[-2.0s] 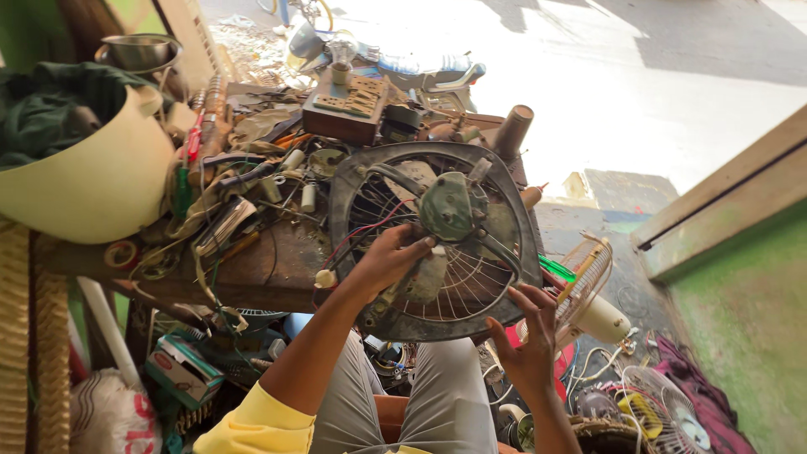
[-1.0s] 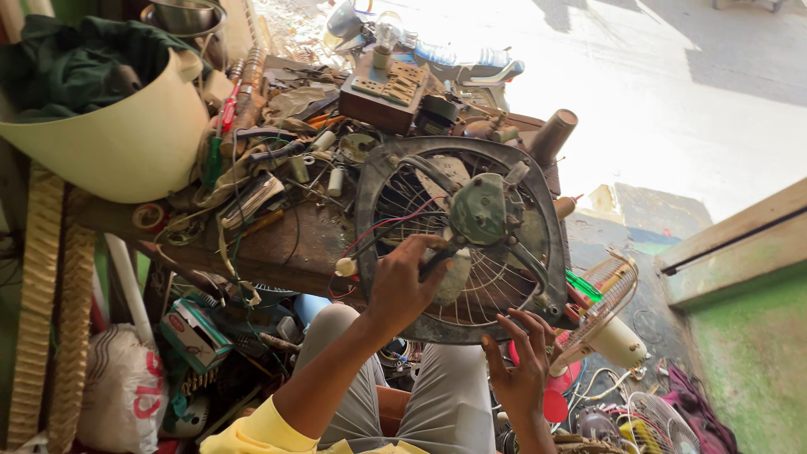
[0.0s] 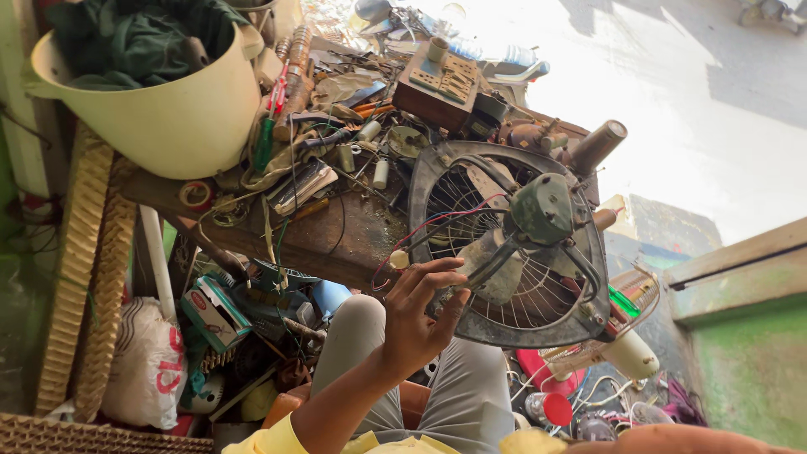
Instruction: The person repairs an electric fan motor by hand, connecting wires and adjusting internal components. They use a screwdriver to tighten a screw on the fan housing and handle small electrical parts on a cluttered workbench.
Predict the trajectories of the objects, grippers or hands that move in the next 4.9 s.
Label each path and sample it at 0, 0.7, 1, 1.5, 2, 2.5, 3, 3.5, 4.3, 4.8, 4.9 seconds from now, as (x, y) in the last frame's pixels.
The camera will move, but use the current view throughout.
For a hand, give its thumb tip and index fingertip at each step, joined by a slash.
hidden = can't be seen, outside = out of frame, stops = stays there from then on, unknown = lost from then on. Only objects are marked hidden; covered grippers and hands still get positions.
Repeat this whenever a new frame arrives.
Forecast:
dark exhaust fan with green motor: (508, 243) (480, 256) stops
left hand: (464, 293)/(459, 279) (503, 453)/(528, 416) outside outside outside/(624, 433) outside/(611, 443) outside/(597, 444) outside/(596, 442) outside/(589, 443) outside/(586, 449) outside
right hand: (542, 367)/(574, 343) (463, 438)/(446, 379) outside outside/(659, 453) (520, 453)/(519, 444) outside outside outside (509, 449)/(514, 448) (524, 437)/outside (517, 432)/(526, 453)

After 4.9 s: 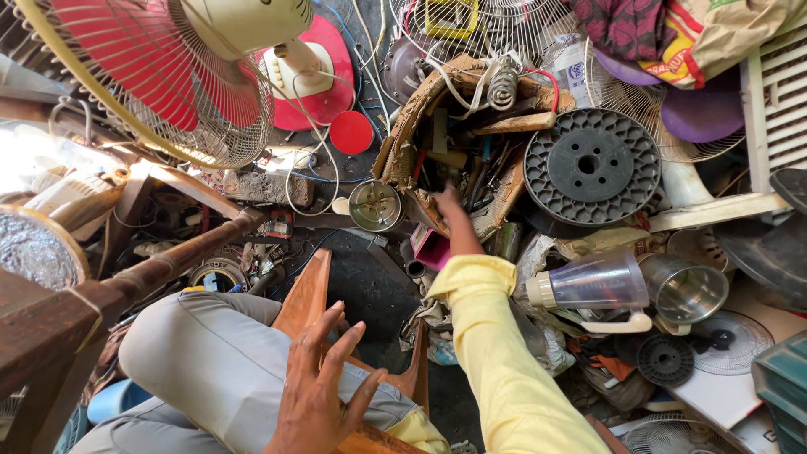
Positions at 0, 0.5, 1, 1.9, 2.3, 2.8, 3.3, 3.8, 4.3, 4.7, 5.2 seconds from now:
metal ring spanner: hidden hidden hidden (463, 284) hidden hidden (473, 247) stops
dirty beige cloth: (429, 315) (429, 315) (429, 315) (429, 315) (429, 315) (429, 315) (429, 315) (429, 315) (441, 314) (453, 333) (439, 308)
left hand: (380, 374)/(359, 323) (381, 375)/(362, 328) (381, 377)/(365, 329) (381, 373)/(364, 328) (278, 353)/(244, 298) (303, 325)/(313, 302) (355, 351)/(317, 290) (343, 366)/(307, 316) (388, 407)/(351, 378) (401, 421)/(369, 424) (402, 403)/(356, 421)
right hand: (424, 183)/(454, 176) (456, 181)/(476, 172) (461, 198)/(463, 186) (534, 229)/(542, 234) (435, 305)/(449, 304) (389, 356)/(378, 337) (478, 212)/(485, 203) (461, 316)/(459, 306) (451, 320)/(453, 320) (461, 326)/(465, 326) (452, 308)/(455, 306)

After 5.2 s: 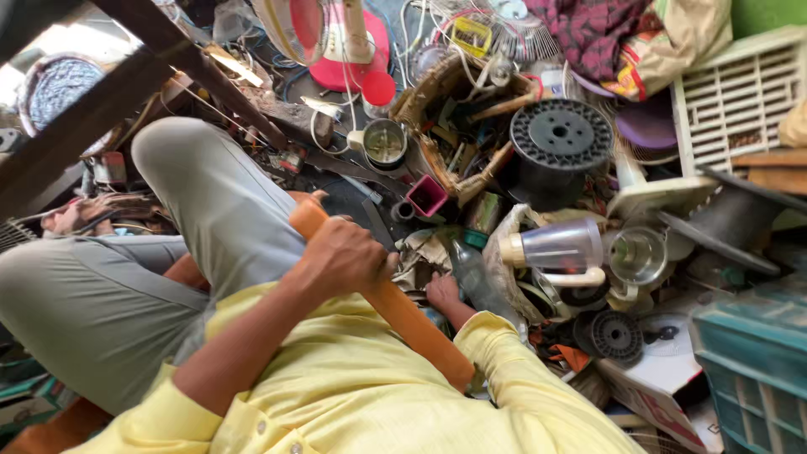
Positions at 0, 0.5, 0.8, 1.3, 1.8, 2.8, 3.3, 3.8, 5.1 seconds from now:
dirty beige cloth: (422, 256) (424, 250) (426, 245) (416, 256) (443, 270) (442, 266) (440, 260) stops
left hand: (395, 258)/(355, 272) (421, 332)/(409, 331) (421, 349)/(405, 348) (415, 311)/(394, 312) (419, 286)/(386, 288) (420, 283)/(392, 286) (420, 280)/(390, 285) (418, 278)/(388, 281) (406, 286)/(379, 289)
right hand: (429, 284)/(432, 285) (426, 289)/(430, 291) (476, 272)/(482, 276) (433, 276)/(442, 274) (466, 301)/(469, 298) (472, 243)/(464, 251) (439, 239)/(443, 226) (453, 272)/(456, 262) (440, 276)/(438, 271)

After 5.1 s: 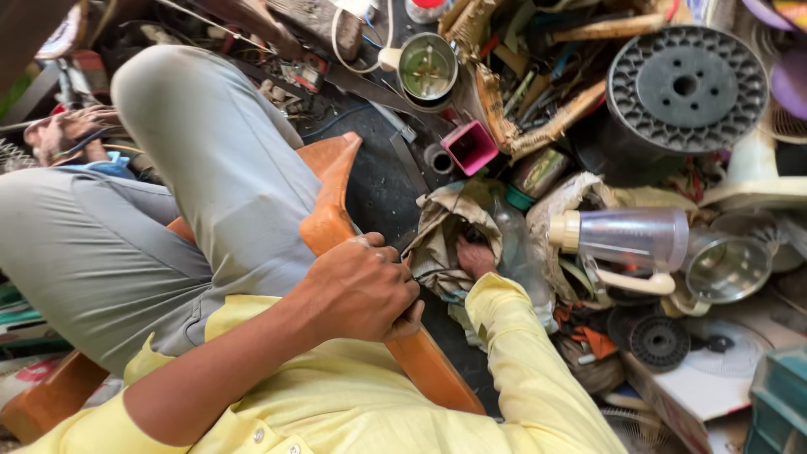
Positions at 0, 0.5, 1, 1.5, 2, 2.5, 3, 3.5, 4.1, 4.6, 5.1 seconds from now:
metal ring spanner: hidden hidden hidden hidden (628, 285) outside outside hidden hidden outside hidden
dirty beige cloth: (451, 237) (464, 252) hidden hidden hidden hidden hidden hidden hidden hidden hidden
left hand: (419, 306)/(384, 302) (417, 362)/(382, 347) (335, 394)/(334, 379) outside/(99, 445) outside outside outside outside outside outside outside
right hand: (453, 239)/(451, 232) (422, 269)/(420, 262) (398, 221)/(396, 213) (427, 230)/(426, 220) (603, 259)/(635, 275) (207, 9)/(231, 5) unknown

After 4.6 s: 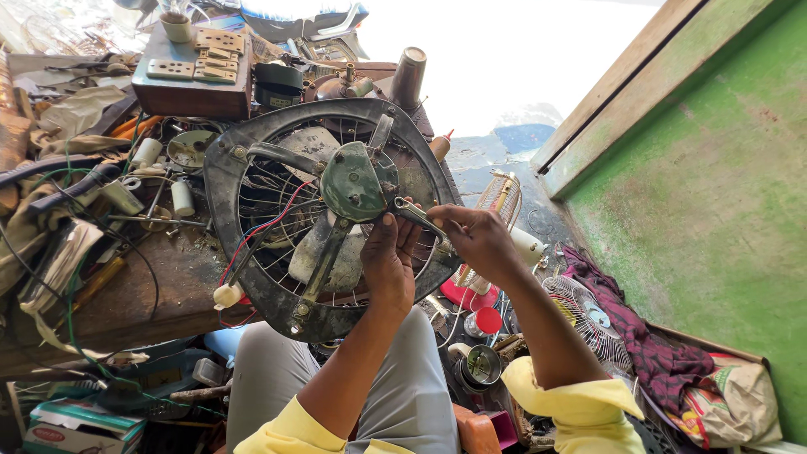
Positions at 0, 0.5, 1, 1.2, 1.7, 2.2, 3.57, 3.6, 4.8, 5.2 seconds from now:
dark exhaust fan with green motor: (333, 214) (337, 215) (334, 213) (337, 213) (335, 215) (340, 217) (345, 212) (348, 214) (339, 229) (351, 229)
metal ring spanner: (436, 226) (439, 188) (438, 188) (441, 168) (441, 206) (441, 203) (438, 236) (438, 239) (452, 265) (455, 278)
left hand: (386, 219)/(399, 207) (401, 226)/(407, 212) (399, 224)/(406, 212) (398, 224)/(408, 212) (399, 226)/(405, 218) (401, 225)/(408, 220) (404, 223)/(412, 213) (404, 223)/(412, 213) (306, 232)/(302, 205) (350, 228)/(357, 220)
right hand: (442, 223)/(431, 215) (431, 190)/(437, 186) (431, 194)/(437, 188) (423, 185)/(429, 178) (435, 204)/(441, 208) (432, 203)/(449, 206) (429, 227)/(436, 239) (428, 228)/(436, 240) (435, 266)/(459, 263) (442, 283)/(460, 283)

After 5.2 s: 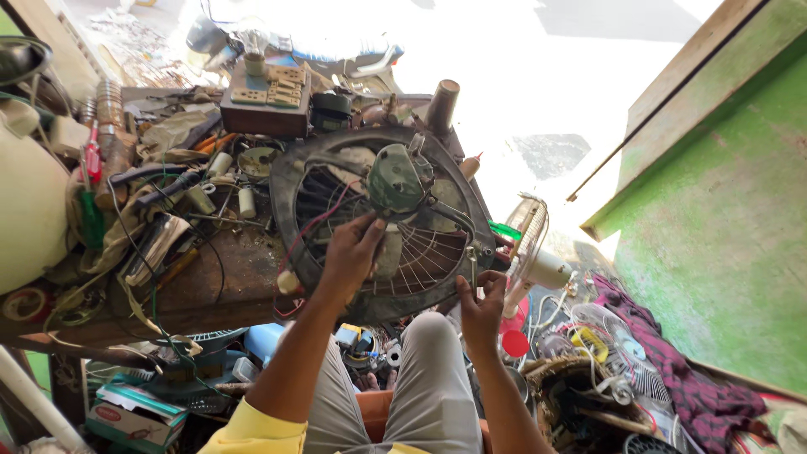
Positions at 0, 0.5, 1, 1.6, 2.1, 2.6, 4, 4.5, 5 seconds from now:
dark exhaust fan with green motor: (381, 223) (383, 219) (385, 218) (384, 207) (385, 209) (384, 207) (392, 208) stops
metal ring spanner: (474, 275) (492, 224) (454, 210) (453, 212) (455, 231) (442, 253) (430, 277) (466, 217) (462, 212)
left hand: (381, 223)/(386, 218) (416, 219)/(425, 218) (409, 213)/(422, 222) (407, 223)/(420, 232) (407, 227)/(420, 234) (406, 227)/(419, 234) (417, 229)/(425, 227) stops
right hand: (462, 279)/(479, 279) (489, 230)/(493, 226) (449, 209)/(448, 201) (442, 212)/(452, 208) (445, 228)/(449, 227) (437, 236)/(432, 249) (433, 236)/(426, 235) (456, 225)/(453, 224) (449, 218)/(453, 213)

